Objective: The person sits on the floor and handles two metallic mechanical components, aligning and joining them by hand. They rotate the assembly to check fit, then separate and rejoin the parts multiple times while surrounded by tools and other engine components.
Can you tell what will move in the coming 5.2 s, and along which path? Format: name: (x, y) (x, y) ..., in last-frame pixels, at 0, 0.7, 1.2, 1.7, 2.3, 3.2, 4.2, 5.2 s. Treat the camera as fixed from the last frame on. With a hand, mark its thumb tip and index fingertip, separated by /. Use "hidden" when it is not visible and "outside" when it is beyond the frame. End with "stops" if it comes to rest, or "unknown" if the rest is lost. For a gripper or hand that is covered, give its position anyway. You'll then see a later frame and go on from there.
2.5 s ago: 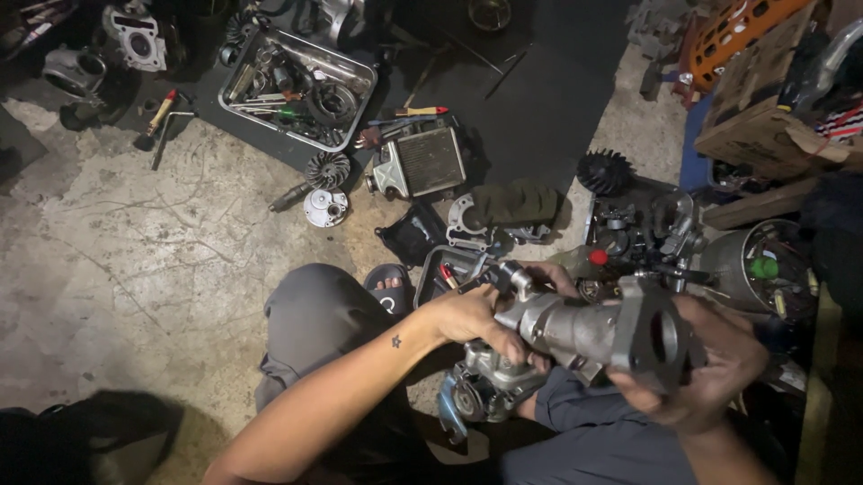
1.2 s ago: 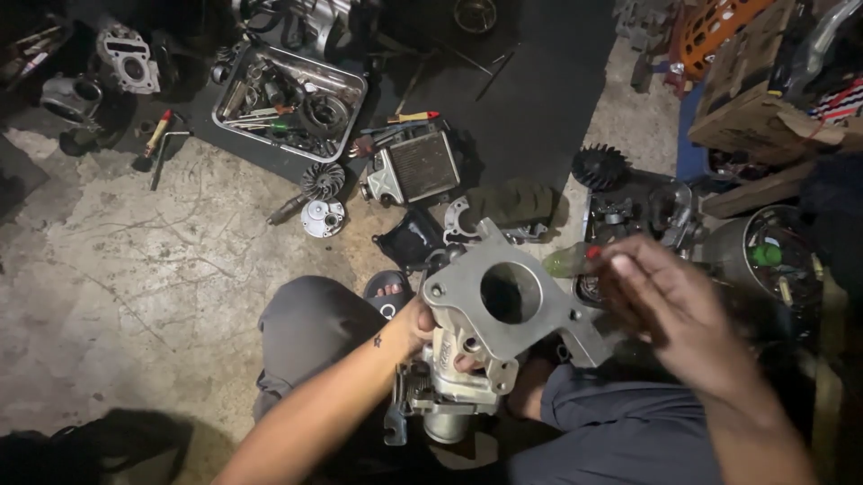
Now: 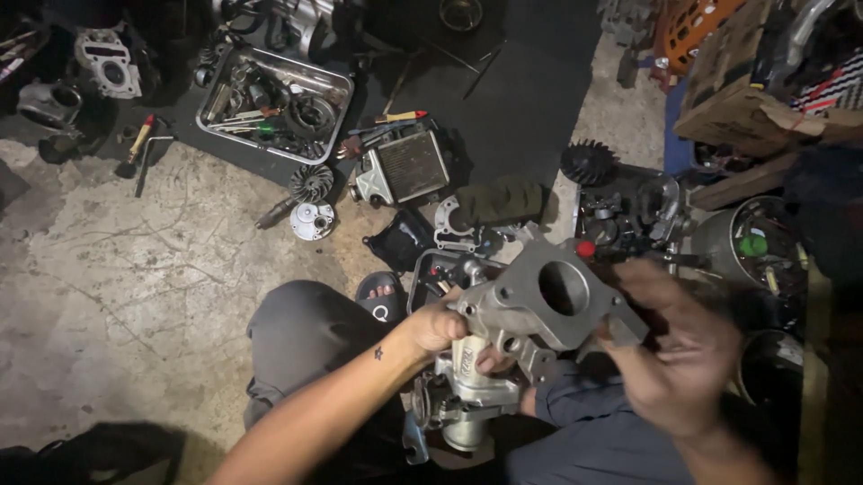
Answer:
left hand: (453, 336)/(527, 319) (459, 338)/(518, 328) (460, 337)/(525, 326) (466, 335)/(525, 326) (464, 334)/(525, 325) (465, 335)/(532, 320) stops
right hand: (595, 329)/(606, 298) (580, 328)/(601, 319) (585, 324)/(600, 308) (579, 324)/(600, 298) (571, 324)/(594, 315) (582, 327)/(622, 273) (570, 330)/(582, 293) (569, 326)/(578, 284)

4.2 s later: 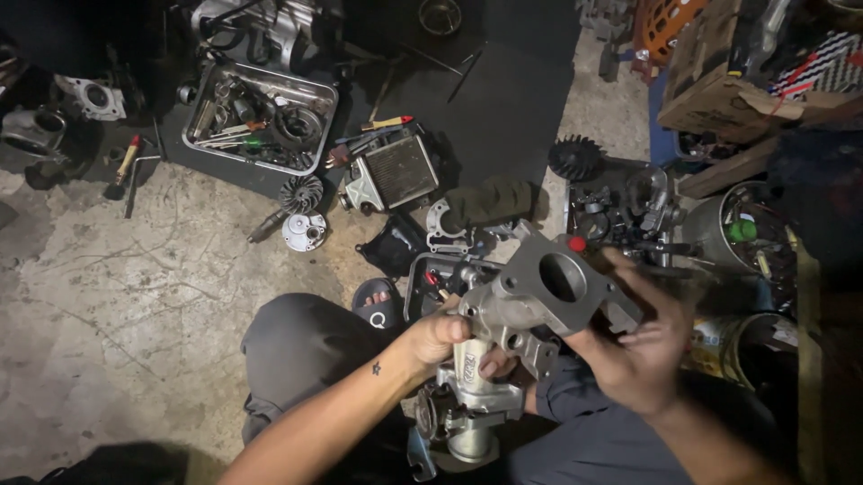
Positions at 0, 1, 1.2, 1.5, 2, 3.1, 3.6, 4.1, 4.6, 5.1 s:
right hand: (559, 326)/(569, 289) (559, 322)/(564, 279) (565, 316)/(568, 271) (562, 325)/(572, 297) (564, 325)/(576, 279) (565, 329)/(577, 321) (564, 326)/(569, 294) (559, 324)/(578, 279) (559, 322)/(558, 300) (563, 321)/(567, 283)

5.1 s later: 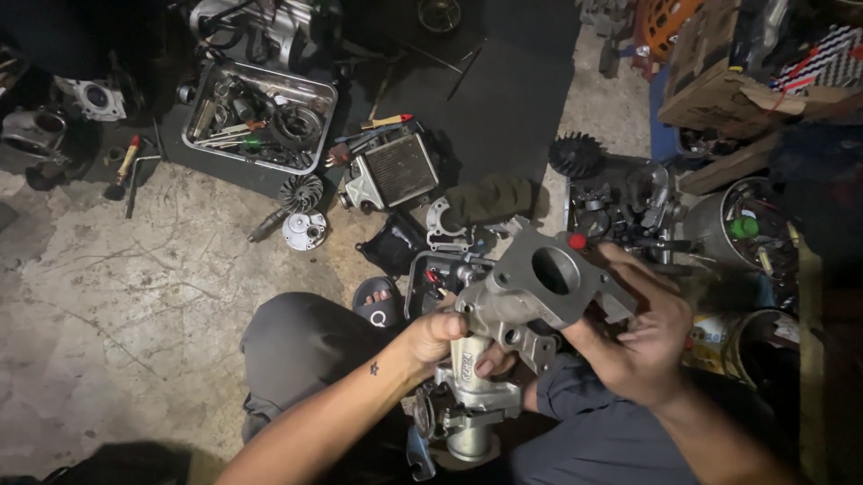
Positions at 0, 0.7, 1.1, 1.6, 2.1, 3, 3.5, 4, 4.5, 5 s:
metal throttle body and intake manifold assembly: (508, 325) (509, 321) (510, 309) (518, 324) (552, 352) (563, 350) (545, 307) (543, 324) (538, 313) (538, 309)
left hand: (458, 330)/(522, 318) (461, 327)/(522, 317) (463, 317)/(527, 299) (473, 342)/(523, 294) (528, 395)/(527, 302) (540, 377)/(527, 309) (509, 311)/(499, 275) (487, 309)/(477, 293) (500, 302)/(500, 278) (498, 298)/(505, 273)
right hand: (562, 319)/(566, 281) (562, 312)/(568, 291) (560, 300)/(564, 258) (578, 316)/(588, 262) (595, 326)/(595, 308) (619, 297)/(598, 299) (591, 334)/(597, 251) (596, 352)/(616, 273) (585, 331)/(603, 260) (578, 327)/(595, 249)

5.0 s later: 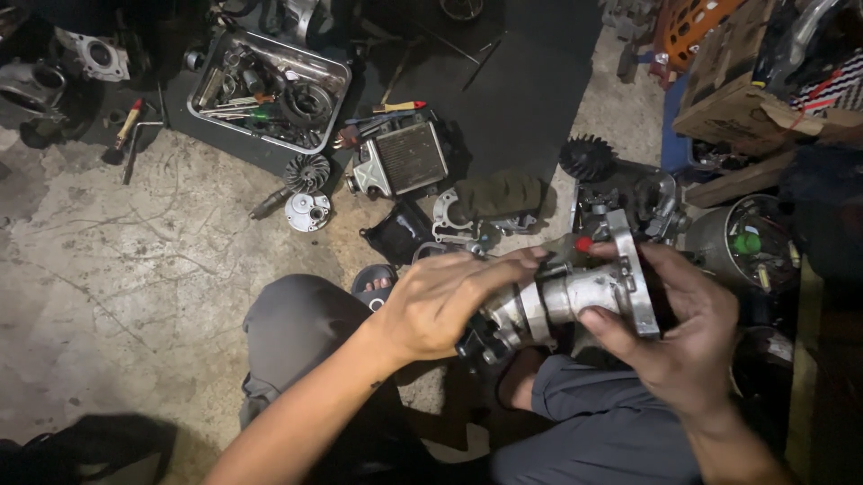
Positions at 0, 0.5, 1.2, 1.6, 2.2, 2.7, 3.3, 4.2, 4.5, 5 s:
metal throttle body and intake manifold assembly: (550, 304) (546, 303) (524, 301) (519, 300) (521, 301) (521, 298) (518, 298) (505, 297) (501, 303) (496, 303)
left hand: (511, 291)/(521, 266) (533, 328)/(524, 276) (529, 325)/(528, 246) (499, 296)/(511, 279) (483, 288)/(503, 317) (479, 282)/(499, 317) (475, 282)/(509, 309) (466, 250)/(521, 279) (441, 251)/(513, 291) (437, 254)/(510, 280)
right hand: (587, 325)/(609, 248) (584, 321)/(602, 248) (586, 280)/(580, 269) (564, 283)/(572, 236) (565, 290)/(577, 263) (559, 289)/(570, 266) (555, 291)/(572, 285) (551, 288)/(557, 275) (544, 289)/(552, 274) (547, 291)/(554, 290)

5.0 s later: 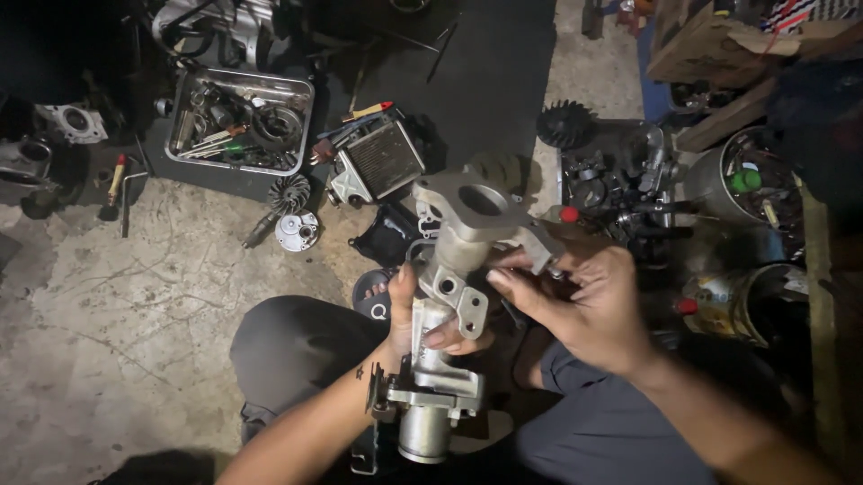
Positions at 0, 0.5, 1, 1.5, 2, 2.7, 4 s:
metal throttle body and intake manifold assembly: (453, 299) (459, 297) (479, 292) (490, 298) (502, 281) (489, 264) (489, 290)
left hand: (392, 259)/(467, 272) (402, 254)/(469, 279) (425, 261)/(479, 288) (469, 299)/(492, 247) (506, 323)/(474, 246) (507, 315)/(474, 232) (518, 305)/(463, 262)
right hand: (496, 278)/(504, 276) (496, 264)/(511, 272) (496, 263)/(516, 259) (531, 274)/(537, 258) (556, 255)/(534, 245) (496, 222)/(504, 262) (506, 227)/(497, 251)

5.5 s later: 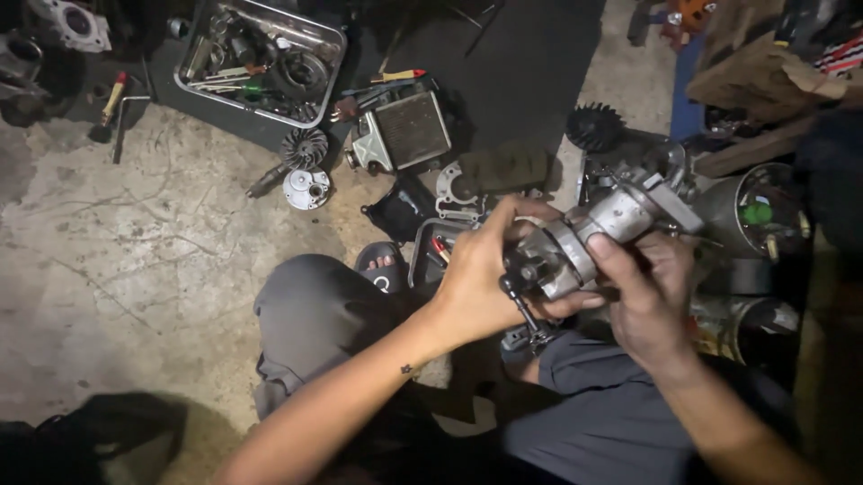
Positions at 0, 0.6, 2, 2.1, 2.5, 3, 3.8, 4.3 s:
metal throttle body and intake manifold assembly: (573, 256) (574, 259) (499, 314) (505, 316) (509, 319) (521, 310) (516, 324) (520, 328)
left hand: (579, 303)/(547, 213) (576, 306)/(547, 226) (451, 252)/(510, 282) (451, 250)/(510, 282) (395, 245)/(433, 267) (395, 253)/(435, 273) (388, 259)/(430, 281) (395, 267)/(437, 289)
right hand: (598, 250)/(587, 229) (594, 259)/(592, 255) (550, 326)/(570, 303) (548, 326)/(567, 309) (566, 322)/(591, 306) (571, 321)/(596, 267) (593, 329)/(607, 290) (563, 342)/(591, 308)

